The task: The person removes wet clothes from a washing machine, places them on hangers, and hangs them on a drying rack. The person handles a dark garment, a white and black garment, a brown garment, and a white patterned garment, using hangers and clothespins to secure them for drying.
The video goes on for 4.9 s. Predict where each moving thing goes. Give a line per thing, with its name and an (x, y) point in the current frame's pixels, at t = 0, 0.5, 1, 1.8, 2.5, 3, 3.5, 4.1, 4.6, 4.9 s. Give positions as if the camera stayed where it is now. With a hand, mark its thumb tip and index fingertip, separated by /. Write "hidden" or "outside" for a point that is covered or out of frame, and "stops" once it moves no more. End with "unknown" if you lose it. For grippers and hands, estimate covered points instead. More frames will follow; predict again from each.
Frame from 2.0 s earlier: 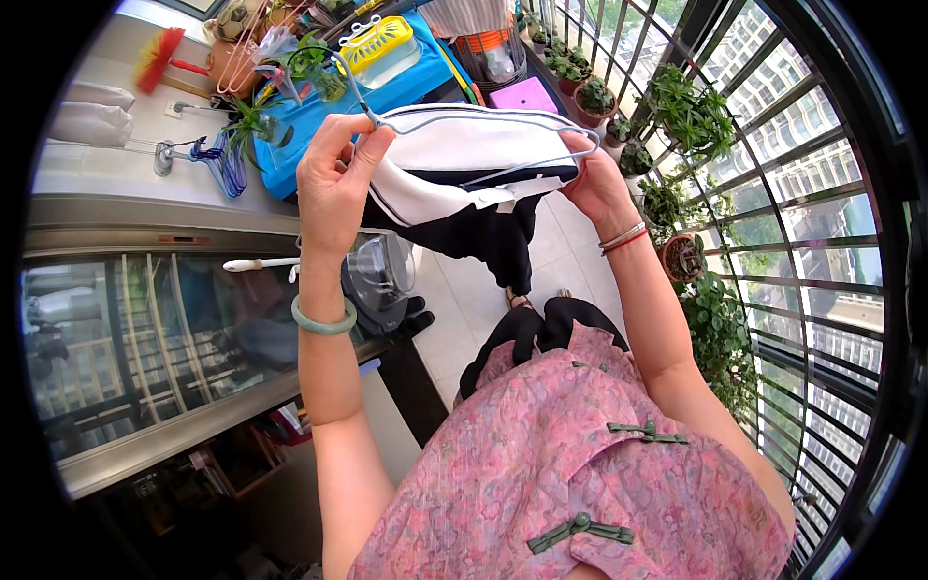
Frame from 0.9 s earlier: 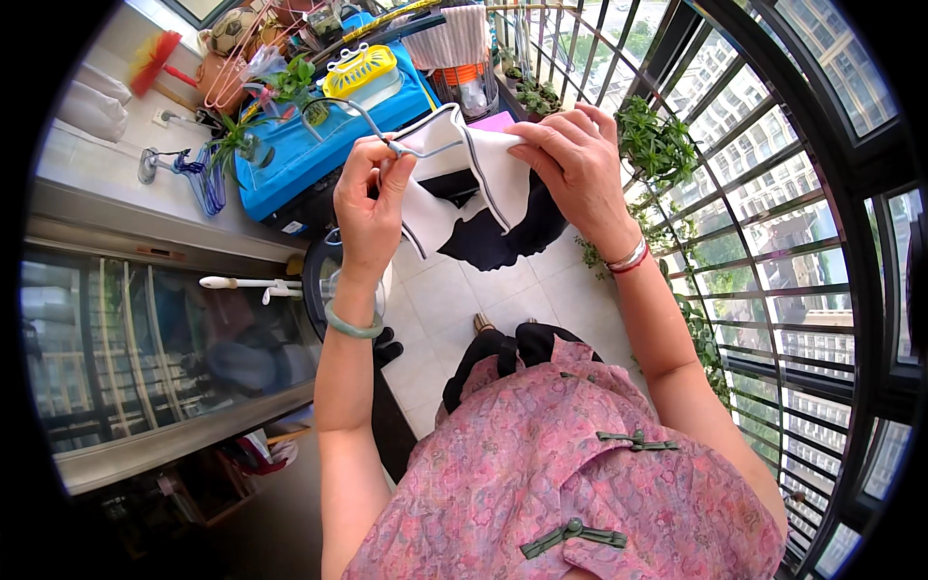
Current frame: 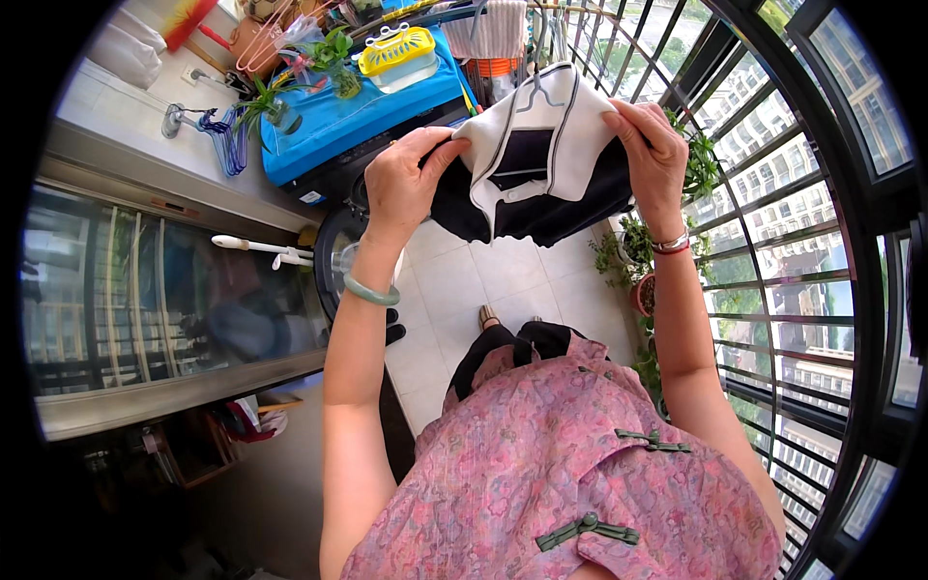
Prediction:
black top with white collar: (534, 171) (527, 165) (515, 162) (493, 196) (471, 219) (407, 295) (318, 449) (285, 483) (261, 495) (236, 492)
light blue wire hanger: (536, 99) (527, 75) (516, 79) (468, 99) (473, 123) (378, 207) (267, 411) (234, 501) (219, 515) (196, 509)
left hand: (465, 145)/(458, 134) (438, 133)/(426, 124) (414, 121)/(400, 113) (382, 141)/(374, 137) (340, 198)/(328, 179) (322, 235)/(317, 223) (273, 388)/(246, 371) (259, 513)/(254, 485) (265, 536)/(259, 515) (243, 531)/(241, 516)
right hand: (605, 117)/(608, 103) (625, 117)/(624, 105) (624, 124)/(631, 113) (631, 98)/(622, 73) (579, 122)/(577, 110) (515, 192)/(516, 174) (372, 364)/(374, 349) (287, 482)/(285, 471) (254, 503)/(253, 496) (221, 500)/(223, 494)

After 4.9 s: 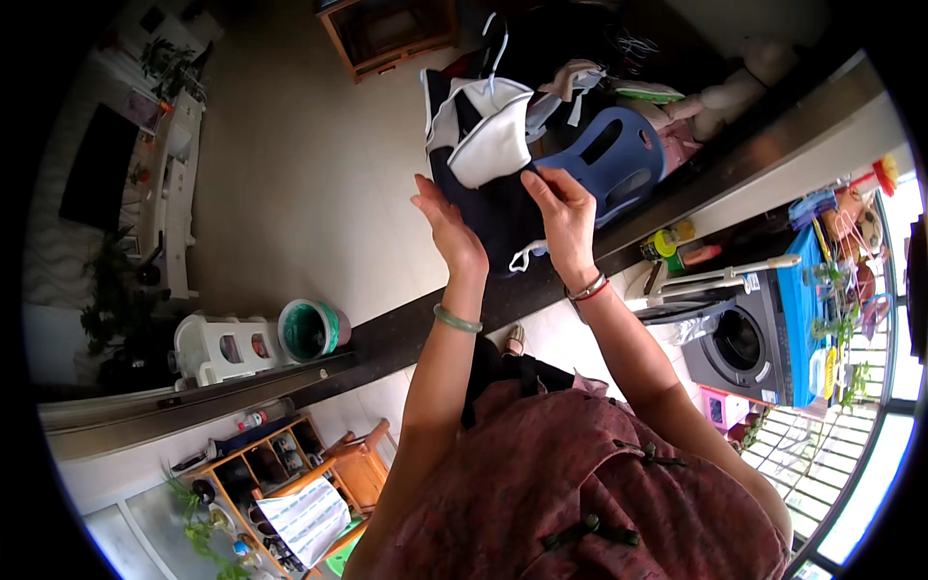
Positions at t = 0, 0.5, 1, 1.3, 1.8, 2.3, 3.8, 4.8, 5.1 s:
black top with white collar: (486, 174) (455, 79) (480, 4) outside (576, 39) (561, 38) (561, 38) hidden hidden
light blue wire hanger: (489, 93) (448, 11) outside outside (637, 39) (632, 16) hidden hidden hidden
left hand: (409, 188)/(416, 167) (400, 66)/(409, 67) (437, 5)/(444, 10) outside/(500, 2) (585, 28)/(587, 38) (570, 25)/(591, 43) (699, 387)/(700, 406) (726, 347)/(725, 351) (726, 340)/(728, 341)
right hand: (526, 177)/(528, 177) (472, 69)/(477, 70) (500, 0)/(505, 5) (564, 7)/(565, 11) (631, 79)/(630, 87) (644, 92)/(628, 83) (677, 472)/(688, 450) (738, 367)/(732, 359) (740, 343)/(736, 336)

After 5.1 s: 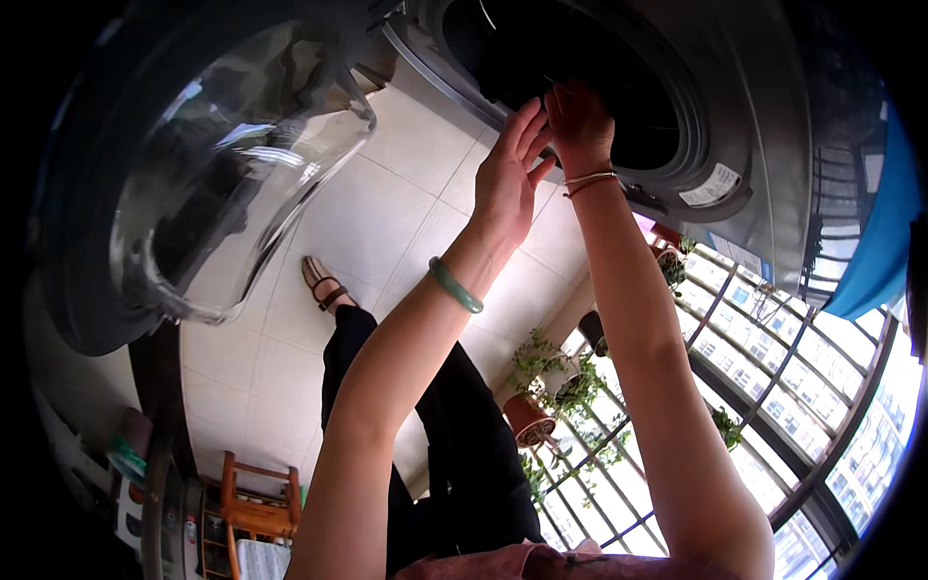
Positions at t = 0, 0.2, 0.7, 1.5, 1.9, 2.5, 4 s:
brown and white shirt: hidden hidden hidden (527, 324) (536, 525) outside hidden
left hand: (511, 110)/(533, 99) (519, 83)/(540, 74) (503, 81)/(520, 71) (380, 297)/(443, 256) (314, 579)/(286, 441) unknown
right hand: (592, 84)/(575, 69) (599, 49)/(586, 38) (627, 39)/(614, 27) (661, 325)/(647, 309) (724, 438)/(722, 418) outside unknown

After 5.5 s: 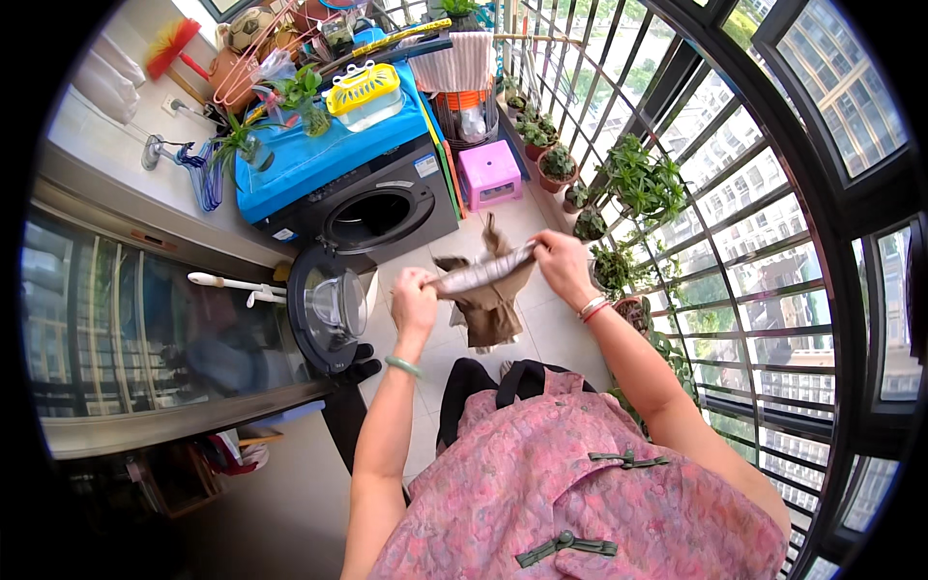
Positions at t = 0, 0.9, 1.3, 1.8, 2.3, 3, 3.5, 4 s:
brown and white shirt: (486, 290) (497, 139) (511, 119) (532, 87) stops
left hand: (436, 276)/(439, 274) (502, 145)/(511, 131) (510, 108)/(515, 99) (540, 93)/(545, 87) stops
right hand: (534, 246)/(529, 244) (514, 124)/(517, 121) (547, 82)/(538, 90) (568, 71)/(569, 75) (561, 86)/(562, 91) (565, 78)/(565, 77) (564, 76)/(565, 77) (563, 54)/(566, 55)

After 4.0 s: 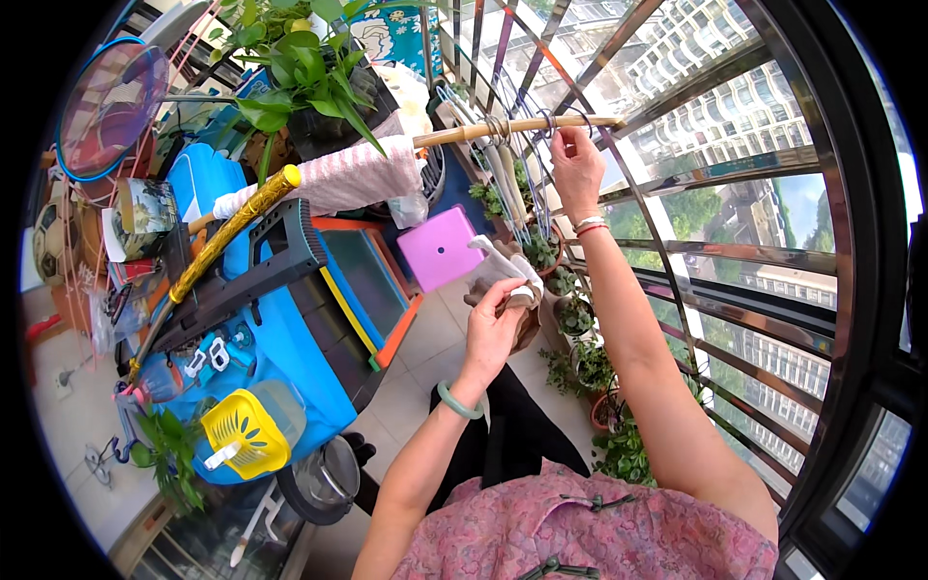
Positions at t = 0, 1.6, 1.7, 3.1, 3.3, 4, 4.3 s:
brown and white shirt: (505, 287) (497, 291) (499, 290) (476, 403) (451, 477) outside outside
purple wire hanger: (554, 181) (546, 190) (547, 190) (551, 426) (522, 515) outside outside
left hand: (522, 299)/(525, 282) (510, 291)/(512, 273) (512, 289)/(514, 271) (468, 400)/(478, 381) (446, 460)/(448, 445) outside outside
right hand: (555, 133)/(559, 134) (538, 160)/(548, 152) (535, 162)/(547, 152) (559, 433)/(570, 413) (547, 526)/(551, 516) outside outside

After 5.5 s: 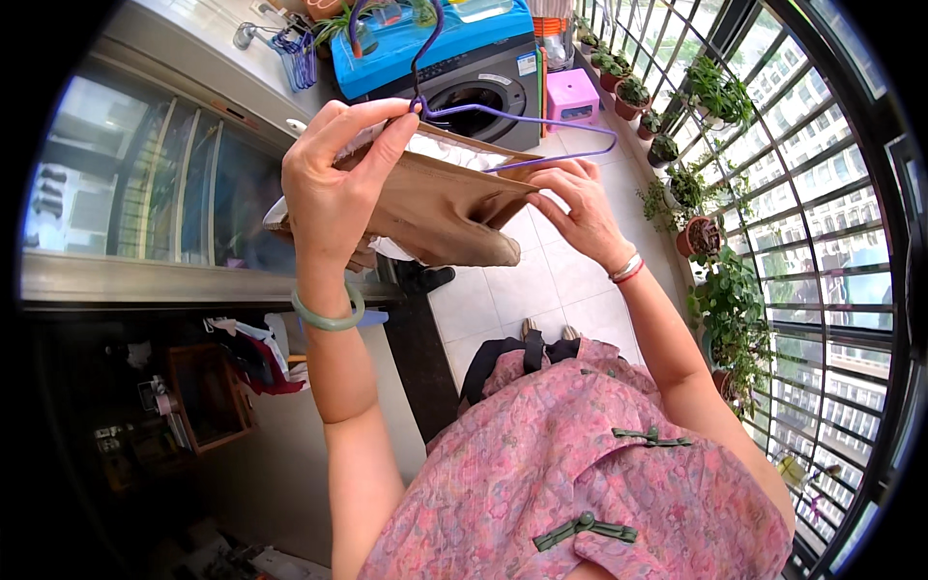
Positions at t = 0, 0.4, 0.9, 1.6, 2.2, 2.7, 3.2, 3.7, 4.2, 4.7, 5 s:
brown and white shirt: (435, 196) (508, 237) (525, 228) (544, 276) (527, 299) (508, 323) (442, 399) (327, 457) (293, 502) (265, 468) (210, 439)
purple wire hanger: (442, 130) (439, 176) (487, 183) (518, 197) (507, 220) (513, 217) (391, 322) (251, 432) (226, 476) (211, 436) (156, 403)
left hand: (411, 124)/(406, 109) (399, 187)/(400, 177) (446, 171)/(440, 161) (405, 266)/(393, 255) (403, 287)/(392, 273) (345, 353)/(340, 337) (312, 405)/(297, 397) (242, 485)/(235, 479) (231, 510)/(225, 504) (274, 485)/(275, 477) (285, 424)/(305, 403)
right hand: (529, 200)/(533, 188) (602, 183)/(622, 185) (614, 158)/(612, 120) (643, 117)/(640, 109) (595, 171)/(589, 152) (592, 172)/(577, 146) (478, 261)/(458, 236) (380, 318)/(376, 282) (262, 450)/(253, 434) (237, 431)/(234, 420) (180, 413)/(180, 405)

